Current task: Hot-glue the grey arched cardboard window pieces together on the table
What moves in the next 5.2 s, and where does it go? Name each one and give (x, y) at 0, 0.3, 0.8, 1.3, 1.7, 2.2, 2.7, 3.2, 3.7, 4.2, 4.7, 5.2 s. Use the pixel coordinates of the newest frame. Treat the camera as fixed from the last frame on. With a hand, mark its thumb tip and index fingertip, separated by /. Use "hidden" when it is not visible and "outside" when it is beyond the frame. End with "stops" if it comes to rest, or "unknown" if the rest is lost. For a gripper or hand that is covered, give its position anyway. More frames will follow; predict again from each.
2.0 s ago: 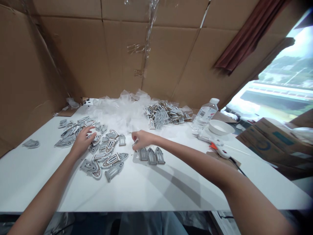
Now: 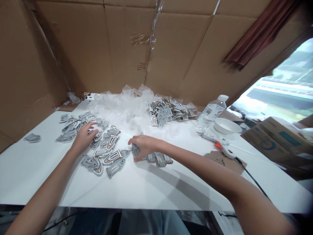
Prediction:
grey arched window piece: (125, 153) (125, 153) (124, 153) (137, 148) (133, 144) (133, 138) (141, 175) stops
grey arched window piece: (113, 157) (113, 157) (113, 157) (129, 160) (126, 154) (125, 152) (125, 152) (122, 145) (155, 178) (153, 179) stops
grey arched window piece: (116, 168) (116, 168) (116, 168) (116, 168) (116, 168) (116, 168) (116, 168) (116, 168) (116, 168) (116, 176) (156, 178) (157, 177)
right hand: (136, 161)/(129, 144) (135, 164)/(132, 148) (126, 157)/(120, 152) (142, 149)/(134, 147) (140, 142)/(134, 140) (140, 137)/(132, 137) (142, 166)/(129, 163) (125, 145)/(123, 146) (158, 168)/(149, 166) (115, 189)/(121, 170) (160, 182)/(150, 177) (168, 179)/(159, 187)

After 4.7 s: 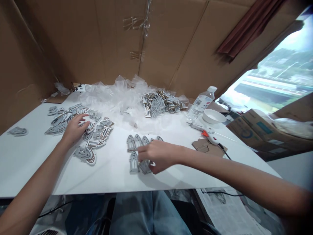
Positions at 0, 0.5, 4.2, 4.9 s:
grey arched window piece: (148, 163) (149, 163) (163, 170) (163, 170)
grey arched window piece: hidden hidden (114, 126) (155, 159)
left hand: (89, 121)/(89, 116) (88, 121)/(89, 115) (116, 134)/(118, 133) (160, 151)/(157, 141)
right hand: (151, 166)/(143, 163) (159, 164)/(151, 171) (280, 156)/(281, 121) (170, 158)/(165, 151)

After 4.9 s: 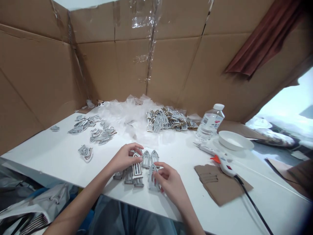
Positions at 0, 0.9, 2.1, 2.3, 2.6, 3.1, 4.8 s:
grey arched window piece: (154, 178) (147, 181) stops
grey arched window piece: (137, 167) (164, 175) (160, 177) (164, 176) (162, 182) (159, 182) (157, 180)
grey arched window piece: (84, 151) (84, 151) (104, 147) (106, 155) (112, 156) (111, 151) (115, 149)
left hand: (143, 160)/(143, 150) (121, 150)/(124, 140) (101, 145)/(101, 143) (107, 145)/(108, 146) (116, 147)/(118, 149) (117, 146)/(119, 145) unknown
right hand: (154, 170)/(153, 165) (164, 176)/(166, 171) (157, 173)/(159, 168) (162, 172)/(160, 166) (167, 173)/(160, 168) (161, 173)/(158, 171) (159, 174)/(158, 172)

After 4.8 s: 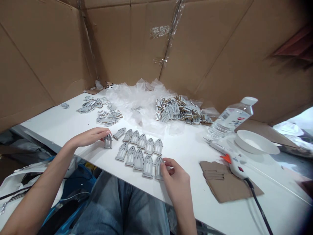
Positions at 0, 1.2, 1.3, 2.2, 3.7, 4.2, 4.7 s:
grey arched window piece: (159, 168) hidden hidden hidden (184, 182) stops
right hand: (163, 162)/(161, 161) (142, 159)/(141, 146) (141, 158)/(140, 145) (166, 162)/(166, 150) (249, 141)/(253, 142) (251, 141)/(254, 142) (248, 139)/(252, 138)

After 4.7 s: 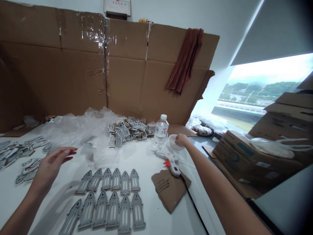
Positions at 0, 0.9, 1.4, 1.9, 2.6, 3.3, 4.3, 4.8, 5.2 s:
small stack of translucent film panes: hidden hidden (176, 142) (156, 146) (95, 159) (87, 166) (78, 158) (79, 159) (82, 164)
left hand: (70, 148)/(75, 150) (79, 154)/(82, 157) (79, 155)/(83, 158) (79, 152)/(83, 155) (94, 163)/(101, 160) (86, 164)/(90, 166) (81, 156)/(83, 160) (82, 158)/(83, 161) unknown

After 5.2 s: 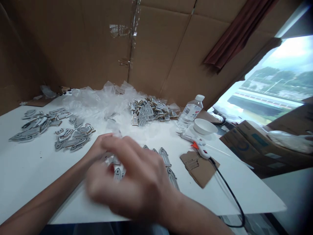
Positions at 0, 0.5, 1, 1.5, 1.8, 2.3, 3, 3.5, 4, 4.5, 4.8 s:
small stack of translucent film panes: (118, 141) (124, 149) (119, 142) (118, 141) (119, 142) (123, 147) (122, 146) (120, 144) (120, 145) (124, 150) (122, 147)
translucent film pane: hidden hidden (133, 145) (128, 151) (127, 153) (127, 153) (127, 154) (127, 154) (127, 154) hidden hidden
translucent film pane: hidden hidden hidden hidden hidden hidden (135, 145) (138, 152) (138, 155) stops

